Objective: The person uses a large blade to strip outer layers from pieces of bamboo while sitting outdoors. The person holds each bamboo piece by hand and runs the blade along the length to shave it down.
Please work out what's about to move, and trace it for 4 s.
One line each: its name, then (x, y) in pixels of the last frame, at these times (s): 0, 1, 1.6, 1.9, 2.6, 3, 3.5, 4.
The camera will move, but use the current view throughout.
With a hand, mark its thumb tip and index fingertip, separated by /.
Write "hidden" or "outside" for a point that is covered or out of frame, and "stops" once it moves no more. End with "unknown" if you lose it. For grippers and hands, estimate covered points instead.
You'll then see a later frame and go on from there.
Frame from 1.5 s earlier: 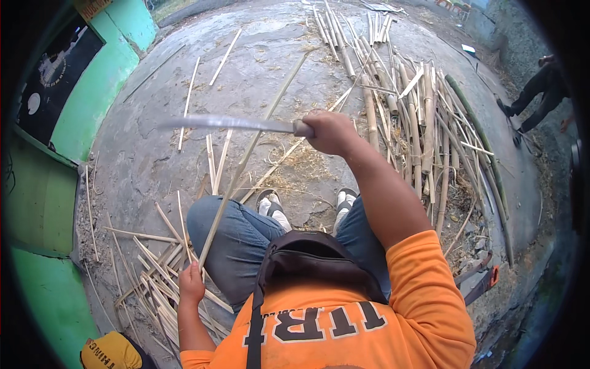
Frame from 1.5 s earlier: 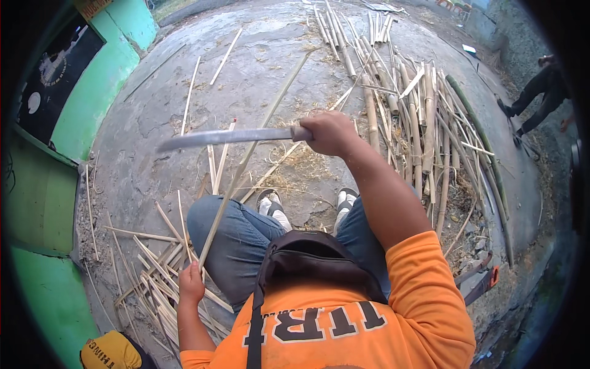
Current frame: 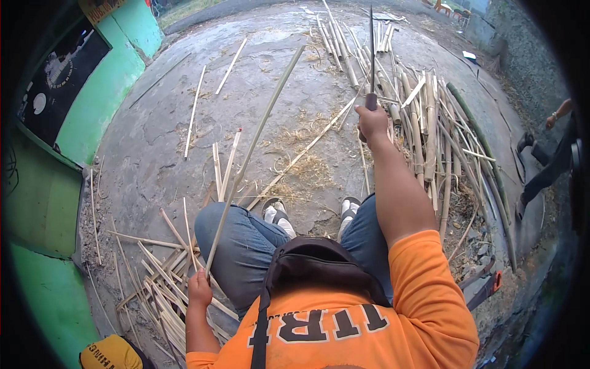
large machete with wooden handle: (372, 69) (336, 79) (330, 83) (349, 68) (368, 66) (373, 65) (364, 62) (330, 59)
long split bamboo strip: (244, 166) (252, 172) (242, 174) (249, 176) (256, 182) (252, 160) (220, 78) (270, 21)
left hand: (201, 269)/(209, 278) (197, 267)/(203, 279) (200, 272)/(207, 281) (198, 273)/(203, 280) (195, 273)/(196, 272) (185, 262)/(187, 262) (177, 160)/(173, 162) (246, 71)/(251, 81)
right hand: (357, 105)/(361, 112) (355, 118)/(354, 114) (334, 119)/(342, 121) (341, 101)/(350, 108) (350, 87)/(358, 103) (353, 87)/(360, 102) (344, 92)/(350, 101) (329, 106)/(336, 79)

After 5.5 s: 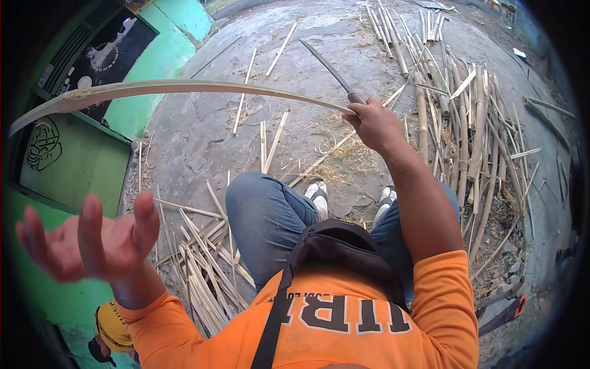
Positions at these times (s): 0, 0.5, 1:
large machete with wooden handle: (337, 77) (351, 70) (351, 73)
long split bamboo strip: (161, 87) (205, 135) (299, 173)
left hand: (142, 188)/(92, 178) (120, 173)/(105, 149) (226, 247)/(221, 250)
right hand: (351, 114)/(356, 109) (360, 111)/(366, 106) (366, 126)/(362, 89)

